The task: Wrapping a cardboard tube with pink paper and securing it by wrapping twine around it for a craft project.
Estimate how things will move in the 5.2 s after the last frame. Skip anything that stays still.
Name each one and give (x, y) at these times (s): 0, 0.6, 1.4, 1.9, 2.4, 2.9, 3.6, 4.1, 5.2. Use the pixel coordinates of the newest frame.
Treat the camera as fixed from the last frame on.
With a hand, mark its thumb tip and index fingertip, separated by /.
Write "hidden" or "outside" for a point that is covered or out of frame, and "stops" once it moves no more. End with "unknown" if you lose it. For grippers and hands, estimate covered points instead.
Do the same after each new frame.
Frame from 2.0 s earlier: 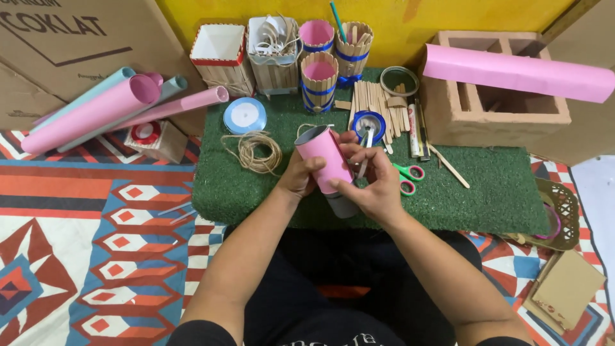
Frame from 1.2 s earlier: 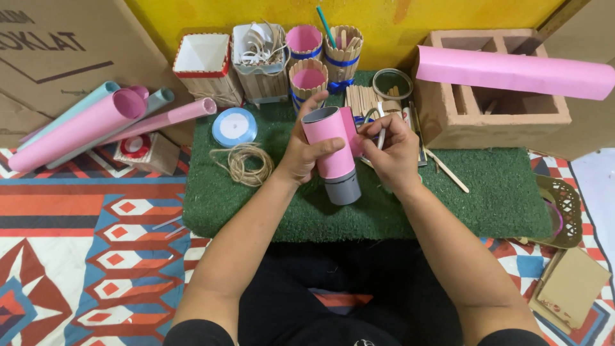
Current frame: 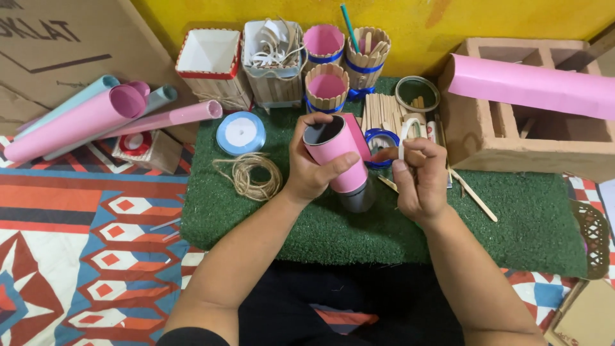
gray tube wrapped in pink paper: (340, 161) (335, 161) (338, 156) (361, 164) (365, 169) (358, 157) stops
thin white tape roll: (410, 142) (387, 142) (397, 137) (402, 135) (410, 132) (392, 136) (392, 122) (385, 122) hidden
left hand: (361, 162)/(334, 123) (362, 170)/(331, 131) (350, 169)/(324, 126) (363, 183)/(337, 134) (364, 171)/(356, 134) (369, 163)/(350, 124) (371, 159)/(341, 126) (368, 163)/(341, 111) (372, 169)/(350, 118)
right hand: (399, 162)/(405, 143) (380, 160)/(385, 128) (337, 193)/(363, 151) (362, 191)/(382, 153) (370, 191)/(389, 135) (379, 153)/(373, 134) (381, 146)/(367, 145) (372, 138)/(357, 137) (365, 117)/(356, 118)

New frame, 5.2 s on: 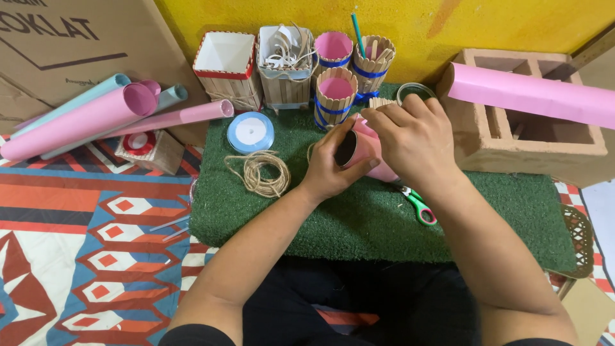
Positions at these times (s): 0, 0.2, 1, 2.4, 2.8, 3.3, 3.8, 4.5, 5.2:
left hand: (380, 164)/(359, 115) (380, 163)/(359, 116) (379, 162)/(350, 106) (381, 164)/(367, 118) (380, 166)/(365, 118) (378, 168)/(366, 122) (379, 172)/(370, 127) stops
right hand: (377, 113)/(367, 114) (374, 109)/(368, 108) (379, 115)/(373, 115) (396, 130)/(398, 125) (391, 135)/(392, 130) (397, 133)/(398, 118) (393, 137)/(391, 123) (390, 133)/(386, 120) (392, 136)/(389, 116)

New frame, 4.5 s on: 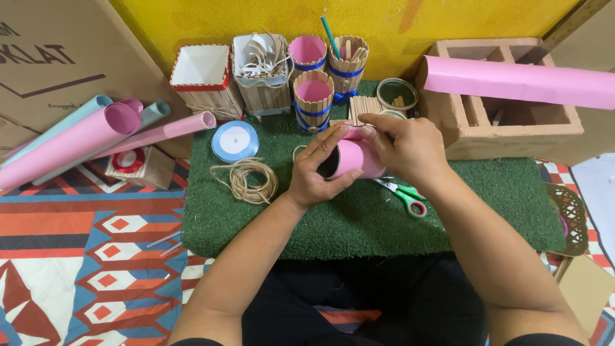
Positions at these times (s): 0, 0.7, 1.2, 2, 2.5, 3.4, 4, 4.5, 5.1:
thin white tape roll: (394, 116) (401, 119) (414, 124) (412, 117) (400, 118) (405, 118) (402, 118) hidden hidden
right hand: (369, 129)/(365, 117) (371, 132)/(367, 113) (388, 133)/(390, 111) (385, 129)/(379, 123) (383, 127)/(378, 125) (386, 138)/(383, 119) (386, 138)/(380, 129) (369, 134)/(369, 133) (383, 134)/(382, 133)

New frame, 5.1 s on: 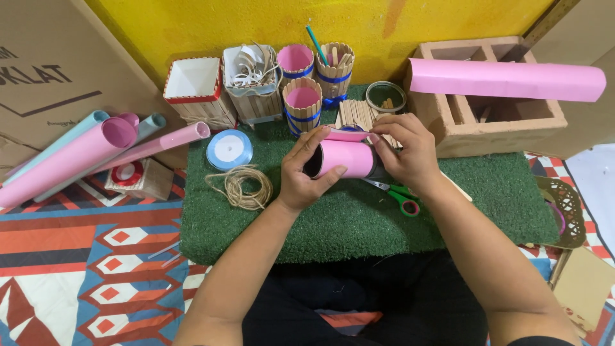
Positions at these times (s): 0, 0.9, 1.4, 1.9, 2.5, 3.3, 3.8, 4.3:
thin white tape roll: hidden hidden (378, 124) (379, 123) (384, 126) (371, 101) (393, 99) (393, 99)
left hand: (348, 169)/(330, 130) (351, 173)/(336, 136) (348, 171)/(332, 132) (344, 163)/(324, 123) (343, 161)/(322, 121) (340, 160)/(319, 122) (337, 159)/(320, 121) (343, 159)/(311, 116)
right hand: (373, 133)/(372, 133) (369, 124)/(368, 124) (389, 117)/(387, 114) (401, 118)/(394, 97) (391, 133)/(405, 79) (371, 106)/(368, 90) (355, 133)/(352, 123) (356, 132)/(356, 129)

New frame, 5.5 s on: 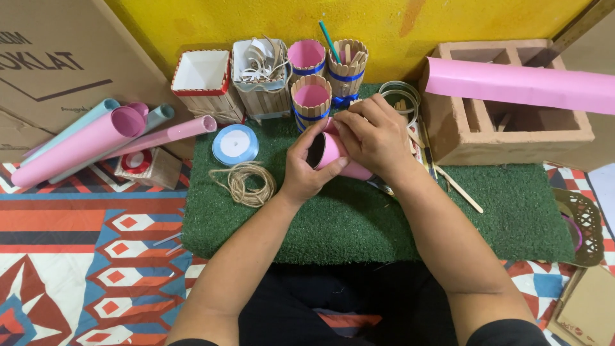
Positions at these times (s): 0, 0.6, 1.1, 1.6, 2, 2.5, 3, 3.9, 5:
left hand: (351, 163)/(332, 119) (352, 165)/(333, 121) (352, 165)/(333, 121) (353, 165)/(333, 120) (354, 167)/(337, 127) stops

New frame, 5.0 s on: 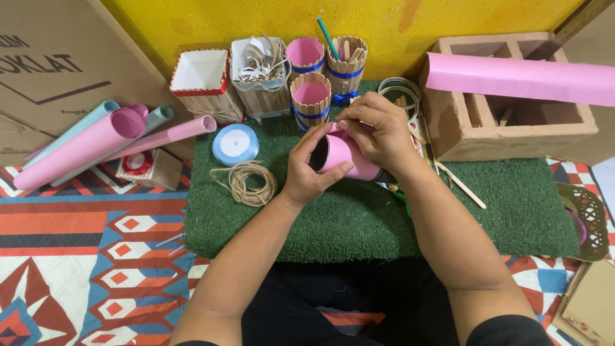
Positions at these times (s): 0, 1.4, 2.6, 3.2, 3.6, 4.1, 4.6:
white tape backing strip: hidden hidden (339, 129) (379, 119) (365, 93) (253, 64) hidden
left hand: (353, 167)/(335, 125) (357, 169)/(336, 124) (353, 168)/(336, 125) (347, 161)/(328, 123) (348, 156)/(327, 124) (343, 158)/(329, 131) (337, 157)/(325, 131)
right hand: (340, 119)/(340, 121) (346, 120)/(342, 128) (336, 129)/(346, 130) (394, 108)/(397, 115) (373, 91)/(382, 97) (264, 53)/(266, 55) (354, 75)/(355, 62)

